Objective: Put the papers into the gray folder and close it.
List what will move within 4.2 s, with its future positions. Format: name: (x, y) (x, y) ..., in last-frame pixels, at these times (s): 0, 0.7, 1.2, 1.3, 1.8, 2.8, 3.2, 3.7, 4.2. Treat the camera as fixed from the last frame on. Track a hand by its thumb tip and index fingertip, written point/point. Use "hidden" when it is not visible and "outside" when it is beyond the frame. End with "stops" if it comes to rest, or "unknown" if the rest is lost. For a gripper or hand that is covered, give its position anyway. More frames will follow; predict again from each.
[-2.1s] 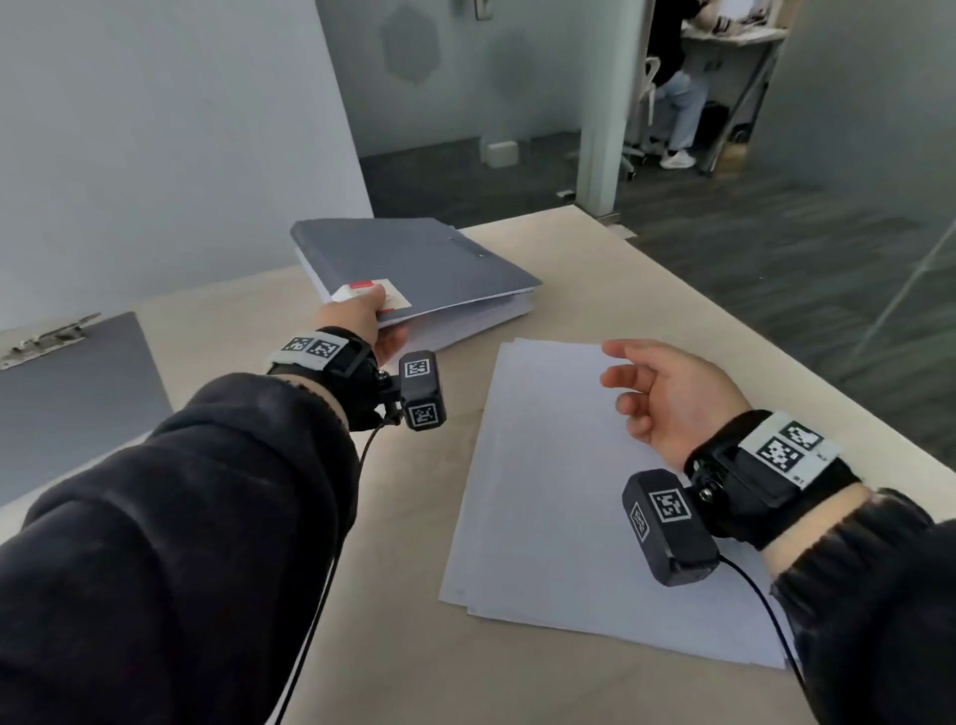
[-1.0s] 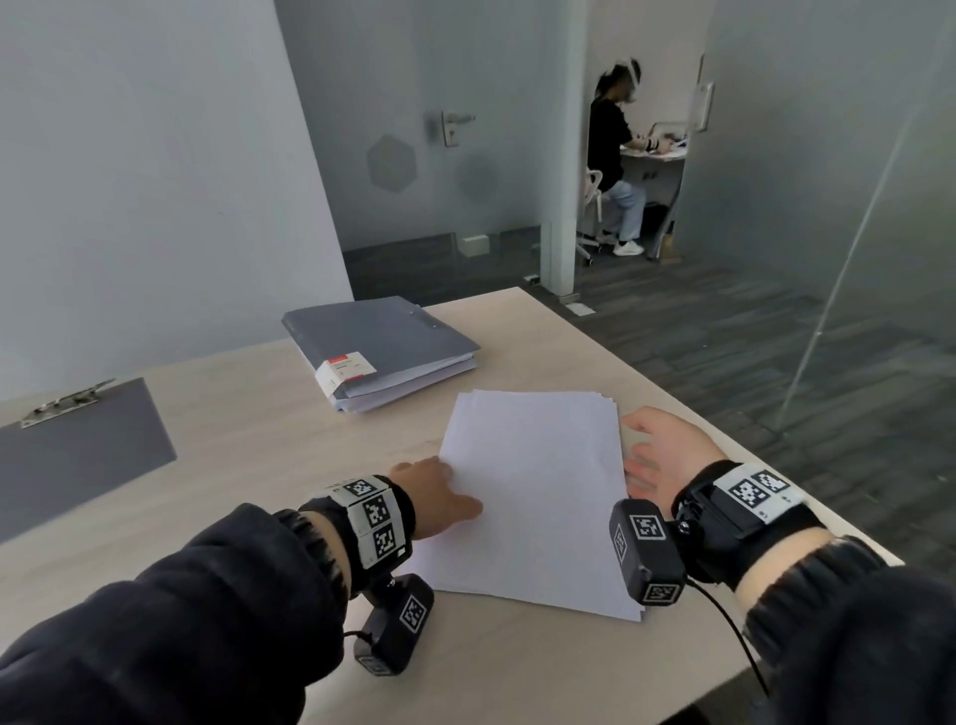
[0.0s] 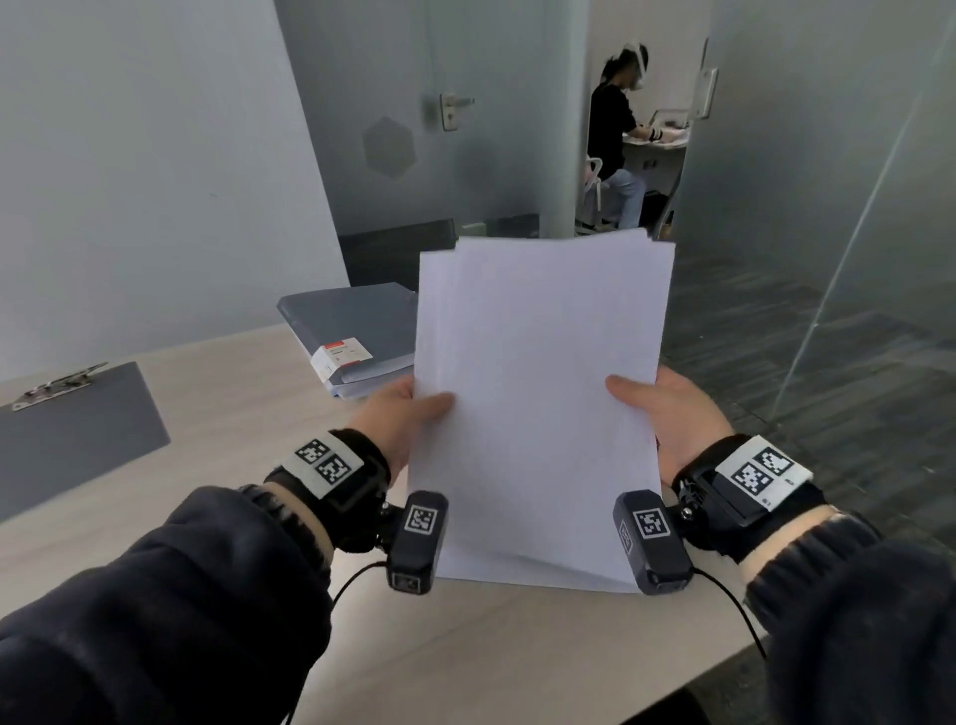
gray folder with two metal clips: (67, 437) (67, 437) (67, 437) (67, 437) (67, 437) outside outside outside outside
stack of white paper: (538, 411) (532, 359) (536, 363) (533, 375) (390, 348) (180, 422) (134, 431) (79, 475) outside
left hand: (451, 403)/(453, 394) (459, 378)/(454, 353) (486, 416)/(480, 388) (488, 428)/(482, 405) (360, 411)/(358, 405) (38, 576)/(78, 546) outside outside outside
right hand: (606, 387)/(596, 374) (591, 349)/(578, 339) (587, 391)/(576, 364) (580, 412)/(568, 385) (468, 416)/(463, 415) (252, 462)/(260, 480) (220, 474)/(228, 489) (172, 497)/(194, 509) (75, 581)/(93, 585)

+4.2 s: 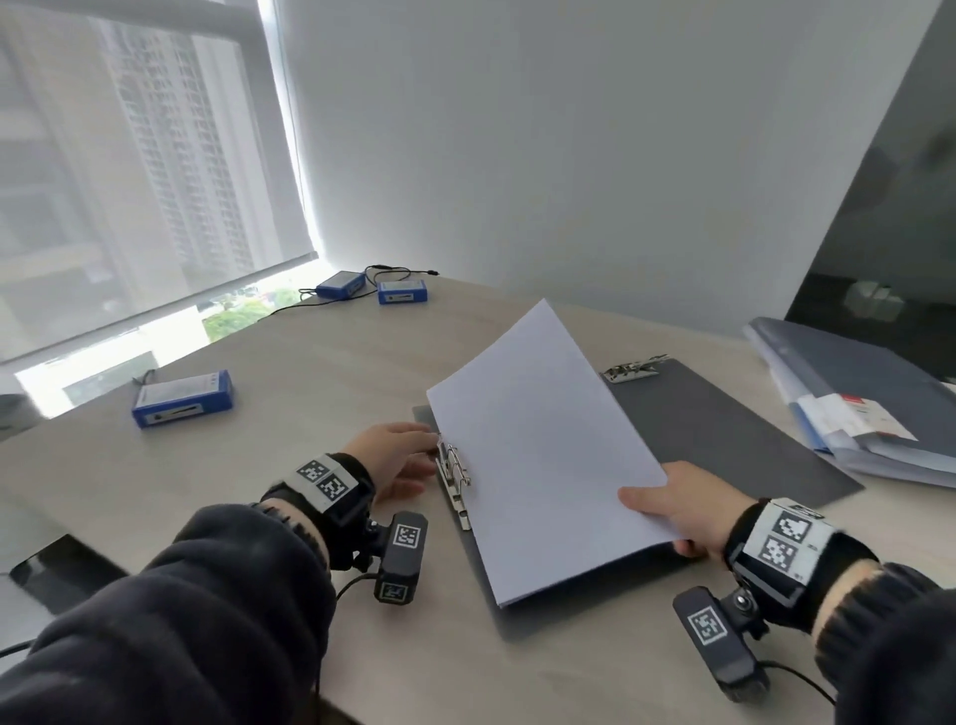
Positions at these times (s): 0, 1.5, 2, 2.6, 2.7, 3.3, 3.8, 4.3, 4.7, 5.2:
stack of white paper: (545, 456) (551, 490) (552, 494) (552, 496) (557, 493) (559, 496) stops
left hand: (437, 440)/(437, 434) (409, 413)/(419, 397) (424, 424)/(433, 408) (422, 419)/(433, 406) (425, 417)/(431, 397) (431, 429)/(443, 429) (462, 469)/(459, 459) (478, 509)/(448, 491) (478, 529)/(439, 480) (482, 524)/(446, 471)
right hand: (618, 492)/(621, 502) (660, 502)/(632, 472) (659, 497)/(636, 474) (658, 501)/(635, 478) stops

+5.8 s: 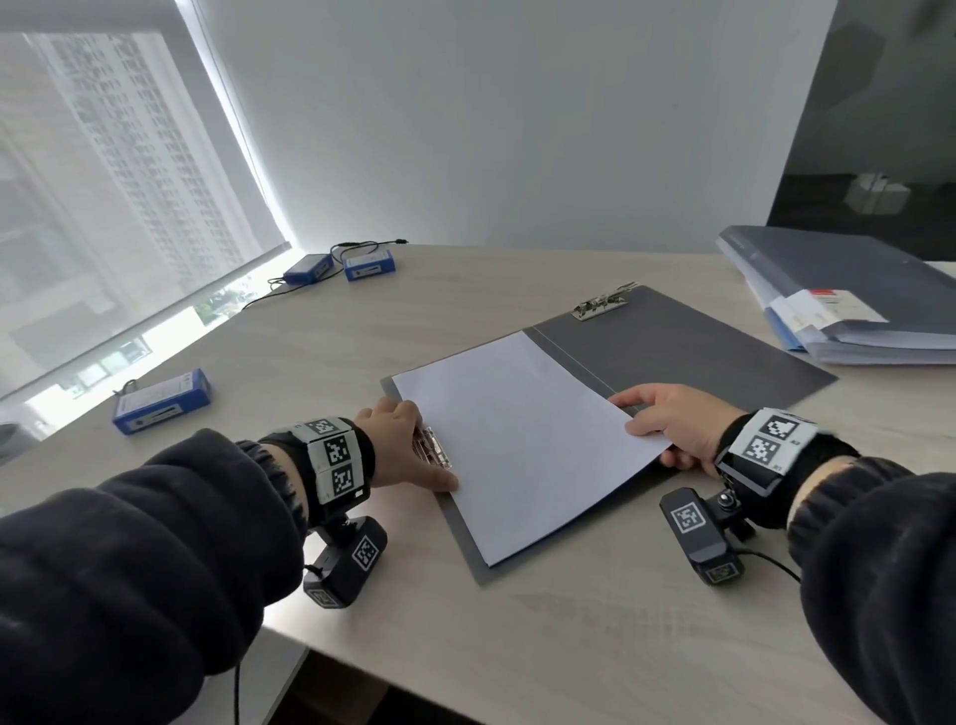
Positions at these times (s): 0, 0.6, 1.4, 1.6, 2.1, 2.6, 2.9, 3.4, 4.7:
gray folder with two metal clips: (605, 389) (605, 389) (605, 389) (605, 389) (605, 389) (605, 389) (605, 389) (612, 359) (586, 463)
stack of white paper: (520, 438) (496, 381) stops
stack of white paper: hidden outside outside outside outside outside outside outside (682, 538)
left hand: (459, 482)/(418, 429) (613, 402)/(612, 396) outside outside outside outside outside (808, 410)/(795, 406) (599, 462)/(595, 454)
right hand: (631, 426)/(606, 409) (750, 435)/(729, 438) outside outside unknown

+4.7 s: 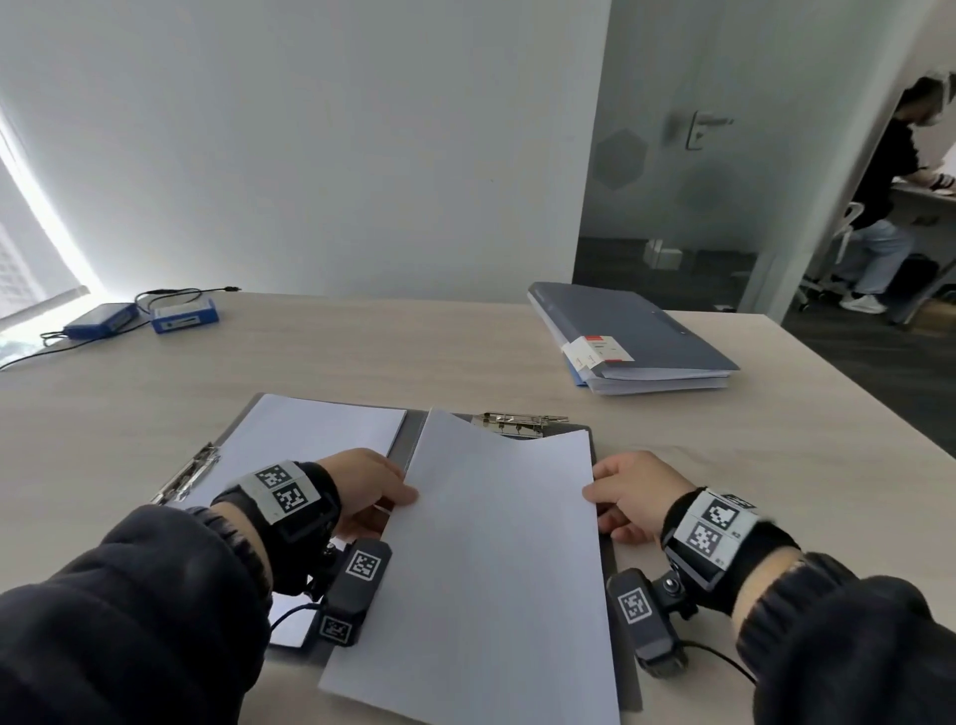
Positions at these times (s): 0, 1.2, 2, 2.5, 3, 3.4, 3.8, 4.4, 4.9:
stack of white paper: (490, 568) (493, 543) (496, 528) (498, 529) (493, 541) stops
left hand: (411, 508)/(409, 500) (430, 455)/(426, 450) (576, 713)/(639, 654) (594, 701)/(638, 634) (447, 459)/(446, 434) (453, 495)/(456, 450) (457, 485)/(456, 445) (454, 488)/(457, 445) (451, 509)/(452, 453)
right hand: (589, 497)/(584, 489) (588, 438)/(585, 437) (597, 468)/(590, 459) (599, 471)/(595, 477) (592, 435)/(586, 440) (553, 398)/(549, 388) (506, 410)/(481, 389) (498, 431)/(476, 410) (603, 442)/(595, 442)

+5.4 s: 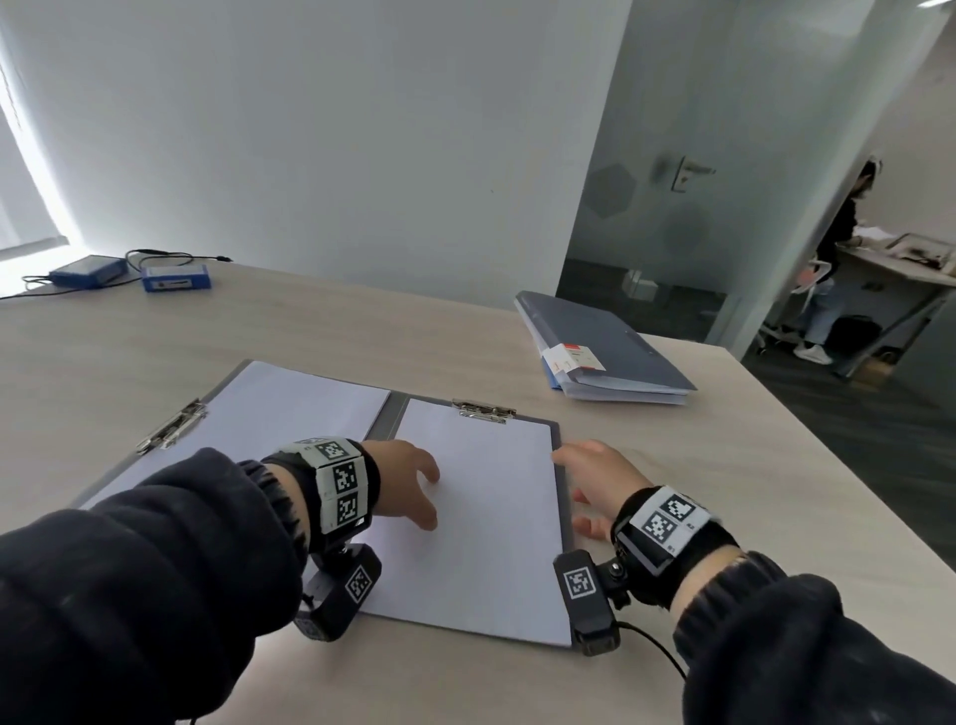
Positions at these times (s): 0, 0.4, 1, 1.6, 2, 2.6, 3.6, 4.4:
gray folder with two metal clips: (366, 493) (365, 483) (470, 367) (518, 367) (580, 380) (622, 345) (605, 337) (621, 367)
closed gray folder with label: (603, 347) (603, 347) (603, 347) (603, 347) (603, 347) (603, 347) (603, 347) (601, 379)
stack of white paper: (269, 426) (269, 426) (388, 355) (458, 279) hidden hidden hidden hidden
stack of white paper: (466, 511) (469, 497) (554, 391) (567, 400) hidden hidden hidden hidden
left hand: (438, 523)/(438, 480) (425, 498)/(429, 461) (422, 420)/(430, 467) (448, 398)/(459, 373) (485, 419)/(488, 374) (560, 376)/(559, 363) (585, 338)/(575, 345) (581, 394)/(571, 390)
right hand: (553, 457)/(554, 457) (529, 484)/(520, 462) (608, 436)/(619, 394) (629, 431)/(630, 393) (652, 383)/(630, 378) (707, 388)/(688, 386) (648, 372)/(652, 379) (667, 422)/(670, 409)

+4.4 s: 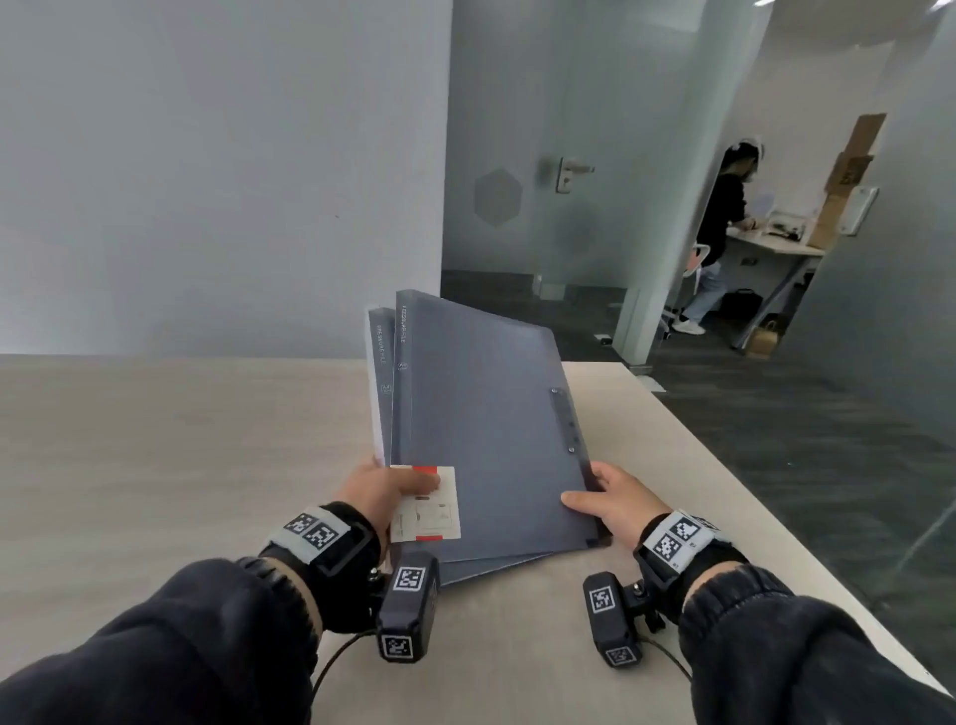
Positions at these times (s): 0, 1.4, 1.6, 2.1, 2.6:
gray folder with two metal clips: (490, 437) (533, 472) (546, 449) (599, 441) (595, 399)
closed gray folder with label: (471, 451) (555, 472) (570, 457) (619, 446) (611, 405)
left hand: (436, 490)/(425, 483) (439, 614)/(442, 521) (472, 552)/(460, 508) (573, 465)/(539, 489) (578, 410)/(561, 440)
right hand: (558, 494)/(562, 471) (612, 590)/(607, 520) (621, 551)/(613, 515) (667, 479)/(673, 493) (673, 442)/(684, 431)

